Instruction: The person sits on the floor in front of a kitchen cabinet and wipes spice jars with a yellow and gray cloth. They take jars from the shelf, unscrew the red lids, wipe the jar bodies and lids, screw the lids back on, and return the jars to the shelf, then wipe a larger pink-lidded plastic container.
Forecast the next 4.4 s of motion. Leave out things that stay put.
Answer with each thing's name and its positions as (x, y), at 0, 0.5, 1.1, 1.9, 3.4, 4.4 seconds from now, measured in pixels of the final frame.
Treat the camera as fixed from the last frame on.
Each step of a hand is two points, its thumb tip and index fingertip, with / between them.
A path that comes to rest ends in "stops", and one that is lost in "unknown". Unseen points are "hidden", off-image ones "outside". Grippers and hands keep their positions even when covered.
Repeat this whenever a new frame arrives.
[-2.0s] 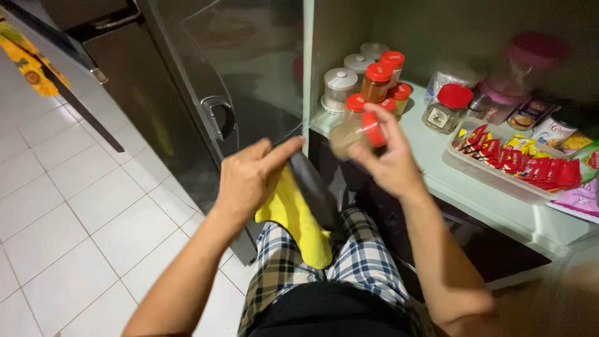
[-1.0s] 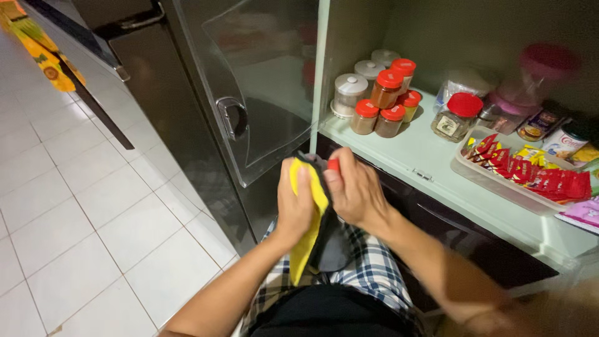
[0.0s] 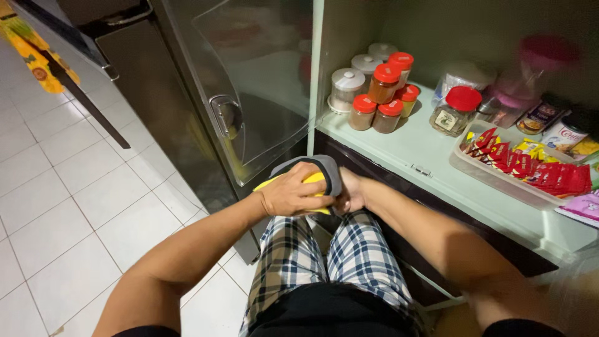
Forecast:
yellow and gray cloth: (311, 180) (319, 221) (325, 198) (318, 247) (321, 247) (307, 224)
small clear jar of tan spice: (316, 164) (318, 166) (317, 181) (315, 201) (316, 188) (310, 175)
small orange-red jar lid: (322, 158) (325, 160) (323, 174) (319, 193) (317, 175) (312, 161)
left hand: (318, 208)/(331, 200) (303, 154)/(311, 158) (321, 178)/(308, 155) (313, 178)/(326, 182) (311, 170)/(332, 165) (331, 192)/(297, 157)
right hand: (326, 160)/(312, 180) (323, 164)/(325, 155) (317, 152)/(320, 149) (314, 207)/(312, 188) (316, 208)/(282, 171) (311, 183)/(301, 150)

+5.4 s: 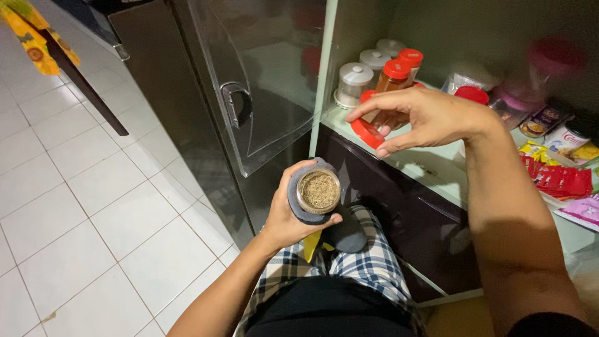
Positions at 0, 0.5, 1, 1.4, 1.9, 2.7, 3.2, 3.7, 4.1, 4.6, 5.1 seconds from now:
yellow and gray cloth: (329, 232) (322, 240) (331, 250) (337, 265) (331, 249) (330, 250) (317, 230) (291, 248) (295, 259) stops
small clear jar of tan spice: (318, 191) (331, 185) (340, 208) (338, 230) (333, 201) (333, 193) (366, 161) (346, 165) (331, 186) (333, 189) (309, 159)
small orange-red jar lid: (368, 133) (342, 170) (346, 188) (350, 207) (341, 177) (340, 184) (379, 134) (358, 141) (341, 178) (339, 178) (310, 142)
left hand: (340, 219)/(313, 163) (346, 214)/(331, 171) (331, 233)/(349, 197) (309, 239)/(361, 214) (321, 220)/(347, 189) (348, 225)/(348, 198) (329, 198)/(336, 162) (334, 250)/(318, 209) (344, 217)/(347, 187) (351, 208)/(345, 178) (330, 173)/(311, 139)
right hand: (380, 154)/(348, 117) (360, 191)/(319, 163) (370, 201)/(329, 197) (370, 223)/(331, 215) (334, 199)/(320, 168) (338, 192)/(335, 175) (385, 138)/(365, 123) (358, 147)/(349, 130) (336, 188)/(333, 167) (335, 186)/(335, 168) (322, 179)/(321, 185)

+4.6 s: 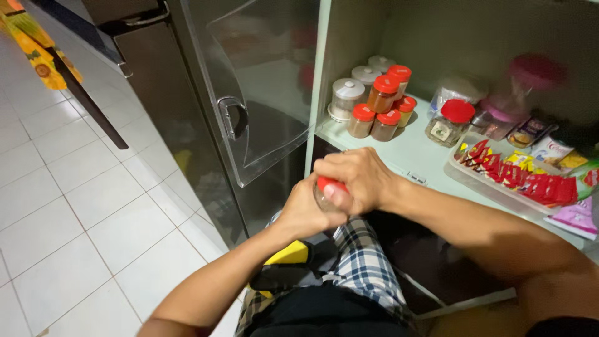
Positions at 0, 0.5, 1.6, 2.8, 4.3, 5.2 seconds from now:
yellow and gray cloth: (292, 262) (292, 262) (348, 249) (328, 223) (318, 248) (317, 251)
small clear jar of tan spice: (327, 196) (304, 168) (287, 151) (316, 158) (322, 169) (317, 166)
small orange-red jar lid: (332, 184) (304, 151) (292, 135) (322, 137) (309, 163) (307, 149)
left hand: (344, 214)/(338, 185) (324, 180)/(305, 148) (304, 168)/(281, 124) (321, 166)/(315, 134) (287, 143)/(311, 142) (280, 142)/(306, 140)
right hand: (328, 192)/(328, 175) (317, 186)/(316, 193) (356, 224)/(343, 207) (336, 149)/(336, 112) (301, 190)/(327, 156) (305, 192)/(326, 160)

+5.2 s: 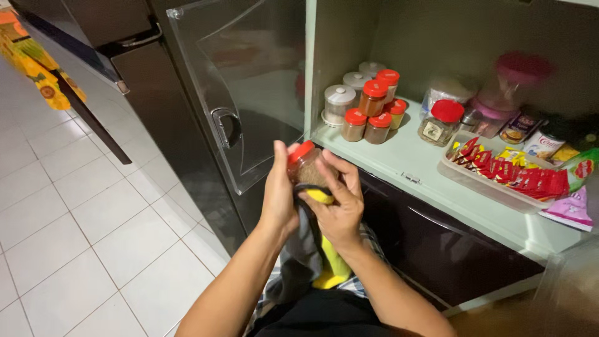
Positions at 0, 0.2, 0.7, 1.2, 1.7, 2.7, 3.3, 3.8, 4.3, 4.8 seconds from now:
yellow and gray cloth: (314, 251) (318, 243) (323, 234) (321, 237) (315, 239) (350, 213) (353, 210) (346, 213) (326, 221) (314, 238)
small clear jar of tan spice: (310, 168) (314, 179) (304, 182) (296, 176) (288, 178) (421, 86) (401, 99) stops
small orange-red jar lid: (300, 153) (302, 170) (298, 174) (281, 153) (278, 154) (427, 74) (404, 86) stops
labeled jar with wide red lid: (440, 123) (440, 123) (440, 123) (440, 123) (440, 123) (440, 123) (440, 123) (437, 118) (434, 120) (317, 189)
left hand: (274, 147)/(300, 144) (292, 162)/(307, 154) (321, 187)/(310, 158) (266, 152)/(286, 150) (266, 157)/(280, 153) (359, 205)/(356, 183) (361, 204)/(359, 185) (341, 176)/(339, 179) (311, 175)/(311, 161) (337, 209)/(319, 174)
right hand: (299, 194)/(317, 162) (302, 199)/(336, 152) (330, 171)/(312, 161) (307, 183)/(321, 150) (321, 189)/(306, 162) (411, 88)/(434, 72) (408, 102)/(423, 76) (432, 112)/(464, 103) (427, 111)/(460, 91) (331, 173)/(334, 146)

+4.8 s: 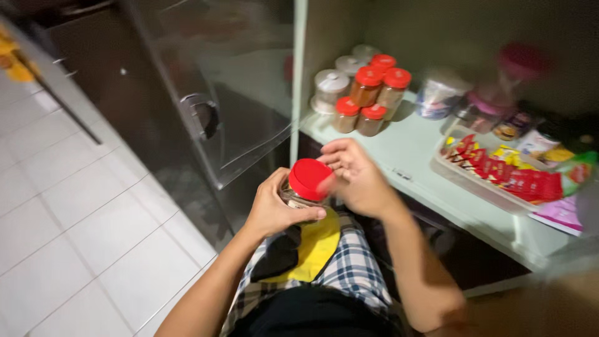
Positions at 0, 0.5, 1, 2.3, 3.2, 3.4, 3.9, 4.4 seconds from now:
yellow and gray cloth: (299, 247) (315, 232) (317, 239) (317, 250) (328, 246) (318, 244) (301, 233) (303, 245)
labeled jar with wide red lid: (305, 186) (283, 202) (263, 197) (295, 202) (303, 206) (300, 203) (280, 164) (284, 180)
left hand: (324, 217)/(307, 177) (280, 243)/(289, 182) (246, 233)/(271, 174) (296, 230)/(289, 189) (289, 216)/(296, 189) (295, 208)/(300, 186) (289, 180)/(301, 166) (282, 198)/(282, 172)
right hand: (318, 182)/(323, 150) (328, 204)/(313, 197) (319, 232)/(312, 221) (302, 220)/(300, 197) (334, 213)/(317, 193) (312, 206)/(313, 189) (327, 153)/(301, 155) (295, 213)/(292, 162)

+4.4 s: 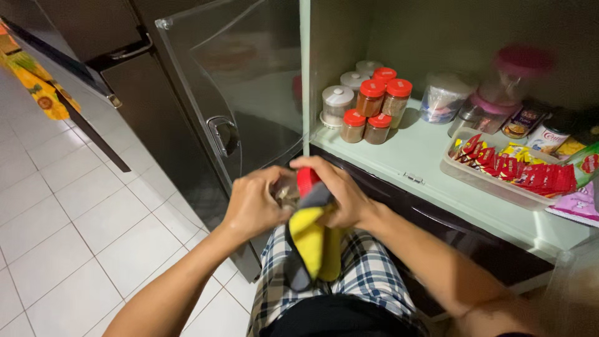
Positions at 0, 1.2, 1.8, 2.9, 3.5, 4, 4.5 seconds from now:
yellow and gray cloth: (313, 238) (313, 217) (308, 230) (296, 242) (319, 230) (320, 241) (301, 253)
labeled jar with wide red lid: (293, 187) (288, 168) (296, 178) (291, 172) (292, 186) (306, 191) (296, 188)
left hand: (291, 200)/(290, 175) (290, 171)/(292, 170) (271, 174)/(300, 171) (264, 157)/(294, 151) (297, 197)/(286, 162) (305, 202)/(297, 152) (301, 194)/(289, 175)
right hand: (304, 212)/(298, 163) (309, 166)/(300, 139) (315, 181)/(287, 172) (293, 214)/(307, 150) (331, 164)/(324, 159) (343, 159)/(305, 161) (309, 214)/(319, 151)

